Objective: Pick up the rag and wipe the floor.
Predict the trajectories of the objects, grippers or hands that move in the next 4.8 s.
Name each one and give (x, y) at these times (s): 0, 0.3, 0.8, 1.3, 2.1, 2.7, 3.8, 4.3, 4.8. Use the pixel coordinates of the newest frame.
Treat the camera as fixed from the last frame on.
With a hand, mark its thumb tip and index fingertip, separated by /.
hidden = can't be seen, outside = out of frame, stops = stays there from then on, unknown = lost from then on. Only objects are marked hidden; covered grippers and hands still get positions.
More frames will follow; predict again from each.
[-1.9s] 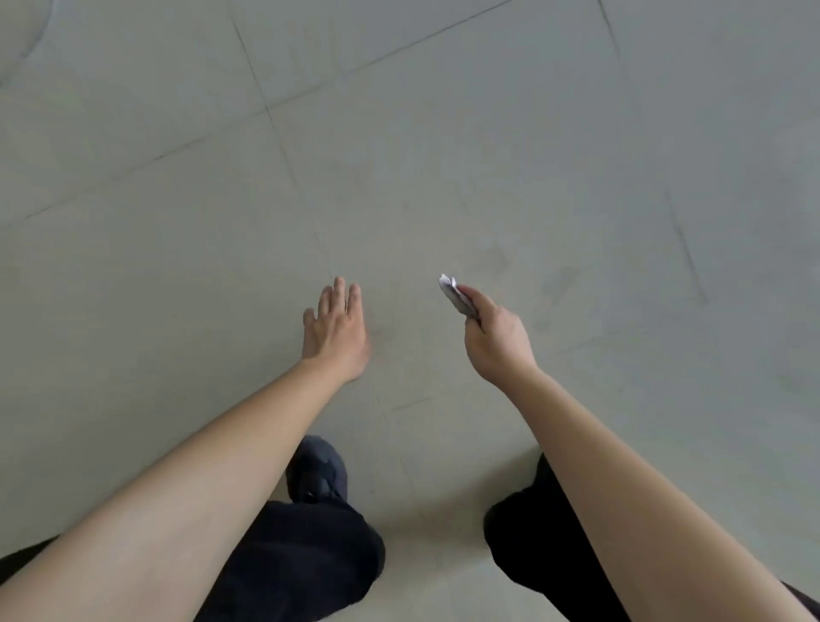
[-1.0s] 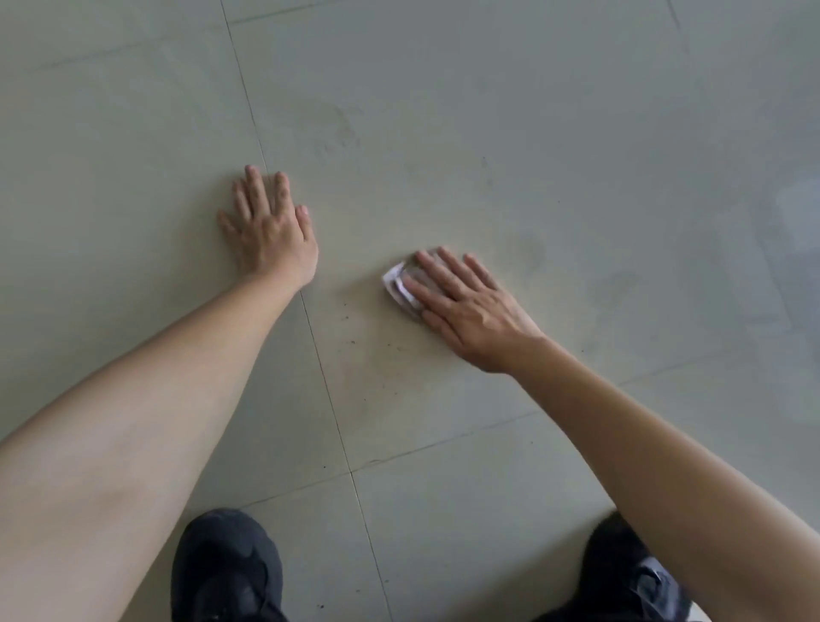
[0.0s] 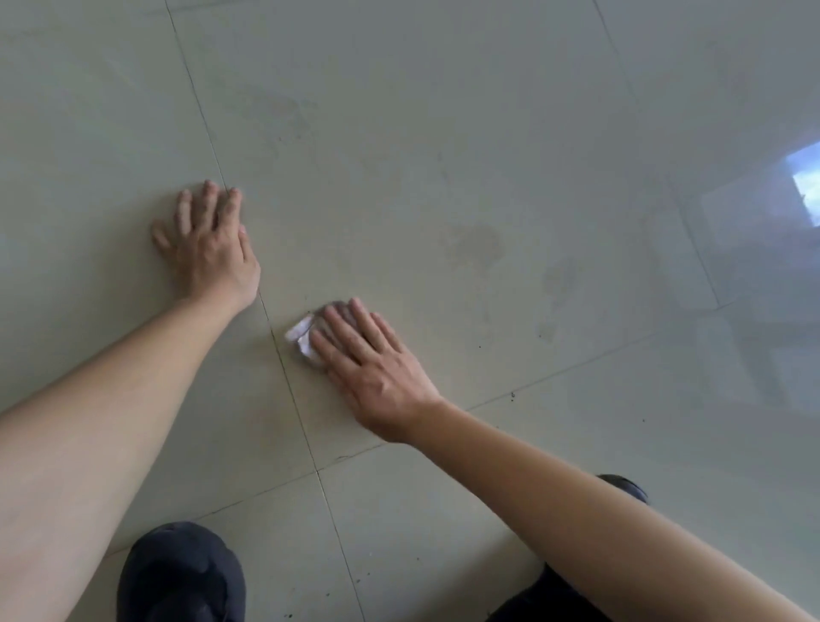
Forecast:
small grey-white rag: (316, 333) (460, 208) (264, 261) (201, 211) (269, 24) (339, 19) (502, 333) (447, 329) (598, 252)
left hand: (235, 230)/(230, 195) (220, 241)/(224, 194) (157, 230)/(160, 183) (147, 116)/(129, 74) (146, 115)/(124, 79) (148, 114)/(126, 81) (366, 252)/(350, 212) (364, 253)/(347, 213) (365, 236)/(348, 214)
right hand: (334, 372)/(317, 327) (459, 226)/(461, 194) (300, 282)/(268, 255) (237, 238)/(200, 204) (284, 52)/(270, 19) (355, 51)/(337, 13) (508, 368)/(503, 326) (467, 363)/(451, 324) (581, 283)/(608, 250)

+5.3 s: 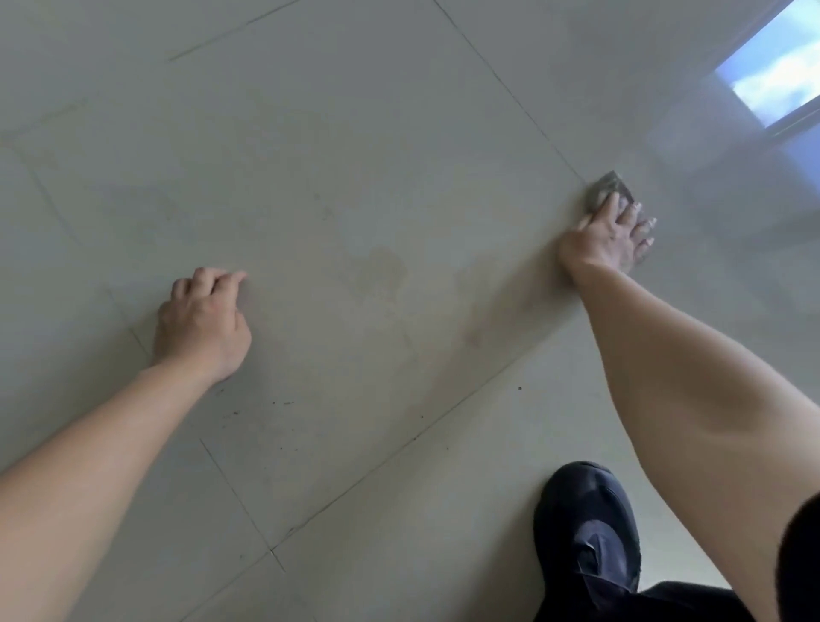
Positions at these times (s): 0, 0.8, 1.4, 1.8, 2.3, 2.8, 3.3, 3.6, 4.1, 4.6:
small grey-white rag: (611, 197) (578, 135) (432, 80) (253, 97) (417, 3) outside (296, 142) (573, 159) (537, 133) (730, 154)
left hand: (226, 310)/(233, 276) (224, 223)/(186, 194) (203, 174)/(164, 147) (211, 176)/(173, 149) (209, 176)/(174, 151) (210, 178)/(173, 151) (208, 179)/(176, 153) (292, 194)/(259, 166) (486, 219)/(480, 184) (528, 207)/(523, 169)
right hand: (593, 220)/(618, 195) (562, 157)/(587, 138) (430, 106)/(434, 78) (265, 118)/(247, 91) (408, 30)/(426, 4) outside (318, 176)/(297, 141) (561, 189)/(570, 153) (541, 159)/(534, 119) (722, 183)/(727, 148)

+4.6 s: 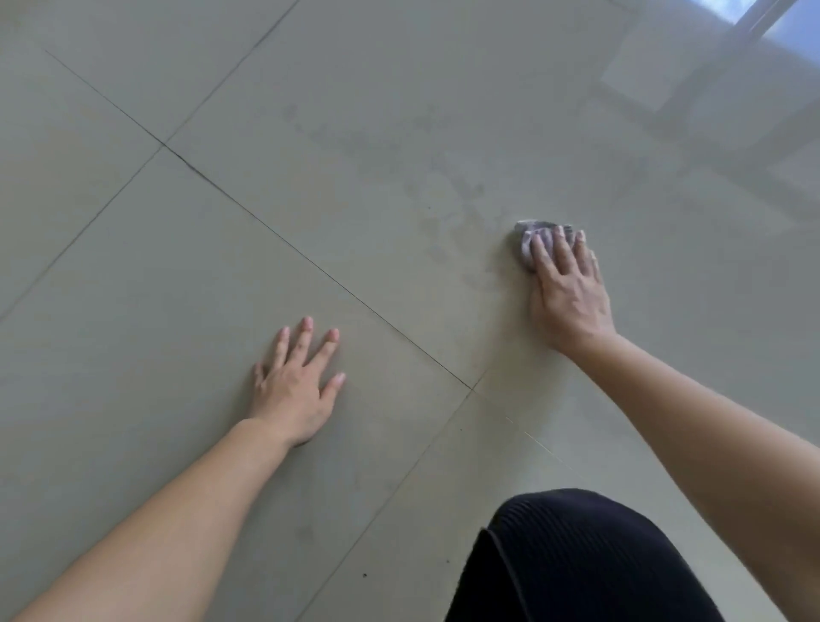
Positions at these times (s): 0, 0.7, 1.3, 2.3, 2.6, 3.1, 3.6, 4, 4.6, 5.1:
small grey-white rag: (543, 244) (516, 247) (440, 211) (392, 122) (288, 203) (286, 116) (306, 31) (227, 130) (243, 160) (603, 166)
left hand: (340, 373)/(332, 328) (290, 223)/(289, 174) (311, 256)/(306, 231) (216, 206)/(183, 184) (182, 193)/(149, 175) (189, 197)/(156, 178) (191, 196)/(157, 178) (192, 197)/(158, 179) (189, 195)/(160, 178) (356, 127)/(325, 96)
right hand: (543, 278)/(542, 235) (511, 277)/(519, 232) (442, 237)/(441, 204) (401, 141)/(393, 111) (316, 220)/(289, 200) (296, 138)/(279, 113) (314, 75)/(312, 31) (259, 139)/(223, 128) (273, 176)/(239, 149) (578, 191)/(614, 174)

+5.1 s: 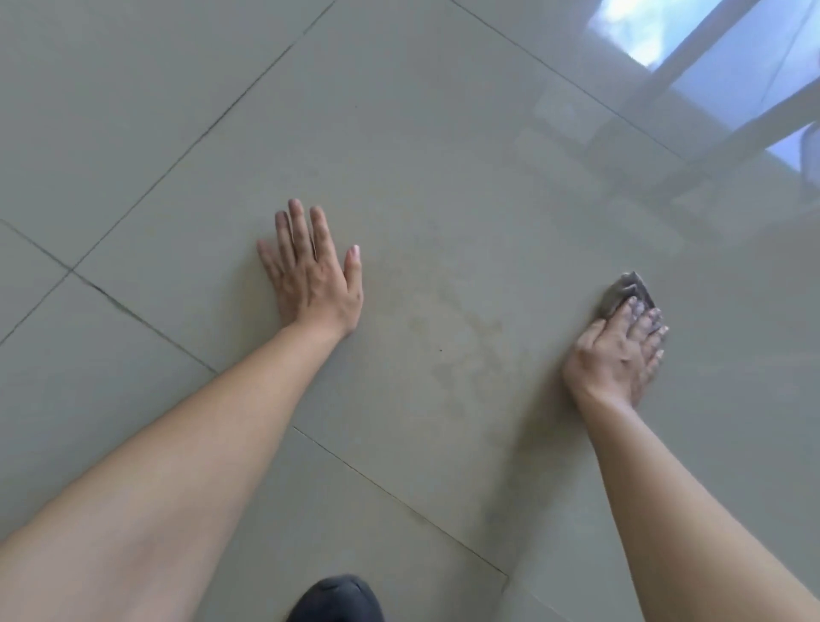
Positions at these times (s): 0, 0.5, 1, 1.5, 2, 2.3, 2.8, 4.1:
small grey-white rag: (627, 299) (646, 319) (632, 259) (579, 181) (474, 152) (622, 92) (438, 214) (385, 95)
left hand: (350, 248)/(307, 209) (402, 235)/(356, 201) (404, 235)/(356, 202) (402, 235)/(356, 199) (401, 234)/(356, 200) (402, 235)/(356, 199) (347, 190)/(314, 163) (306, 195)/(266, 168)
right hand: (602, 325)/(635, 305) (625, 344)/(650, 318) (623, 290)/(644, 251) (584, 212)/(579, 179) (483, 180)/(474, 147) (615, 120)/(626, 90) (467, 239)/(437, 209) (410, 117)/(386, 90)

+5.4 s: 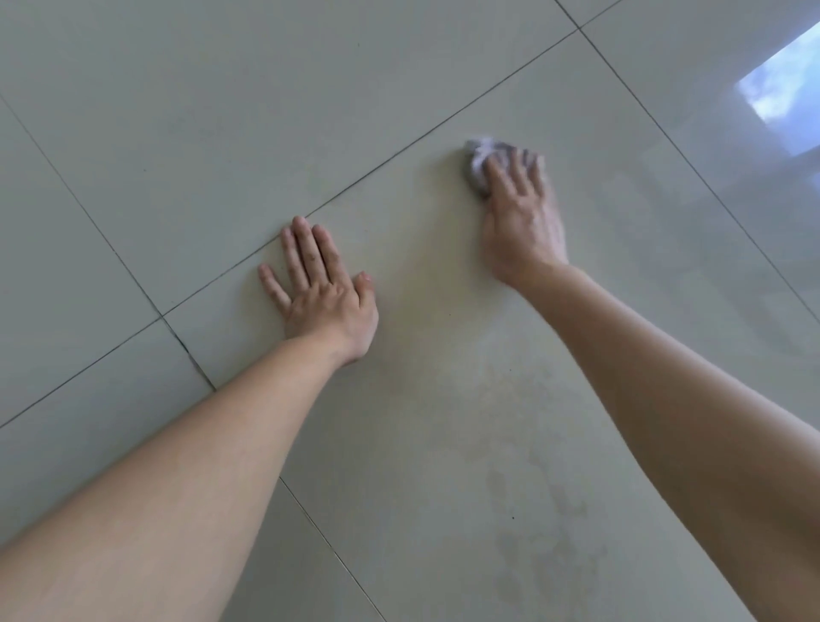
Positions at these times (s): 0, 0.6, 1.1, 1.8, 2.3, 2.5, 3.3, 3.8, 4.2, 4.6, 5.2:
small grey-white rag: (493, 165) (498, 186) (645, 163) (568, 189) (722, 414) (677, 419) outside (794, 313) outside outside outside
left hand: (355, 271)/(308, 225) (357, 270)/(310, 227) (499, 259)/(416, 174) (518, 303)/(423, 176) (506, 282)/(440, 213) (608, 392)/(578, 323) outside (815, 261)/(798, 225) (805, 269)/(766, 232) (754, 235)/(719, 192) (713, 195)/(677, 164)
right hand: (503, 201)/(495, 156) (507, 228)/(499, 167) (645, 205)/(657, 150) (584, 230)/(573, 178) (693, 460)/(713, 415) (689, 479)/(659, 426) outside (799, 362)/(802, 313) outside outside outside

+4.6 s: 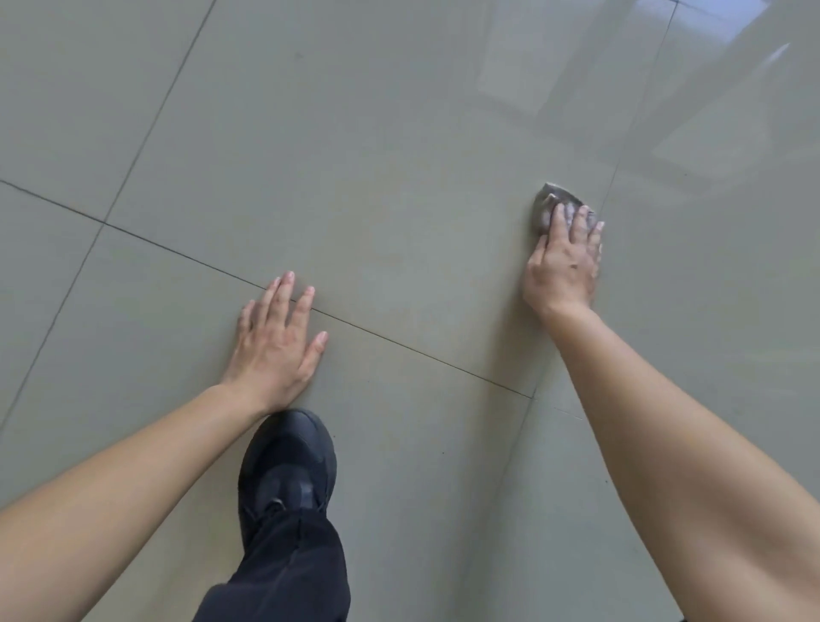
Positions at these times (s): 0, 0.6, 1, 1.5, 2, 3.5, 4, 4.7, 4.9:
small grey-white rag: (561, 210) (484, 160) (319, 298) (255, 299) (240, 194) (424, 75) (403, 198) (595, 119) (581, 102)
left hand: (322, 332)/(303, 290) (278, 313)/(260, 283) (230, 306)/(211, 278) (191, 297)/(160, 270) (161, 297)/(132, 270) (156, 289)/(106, 268) (335, 159)/(303, 115) (439, 121)/(425, 78) (441, 123)/(427, 79)
right hand: (548, 237)/(561, 204) (482, 196)/(489, 153) (361, 306)/(317, 290) (298, 316)/(253, 296) (266, 213)/(233, 189) (434, 111)/(432, 69) (431, 227)/(407, 193) (594, 146)/(607, 116) (563, 126)/(585, 105)

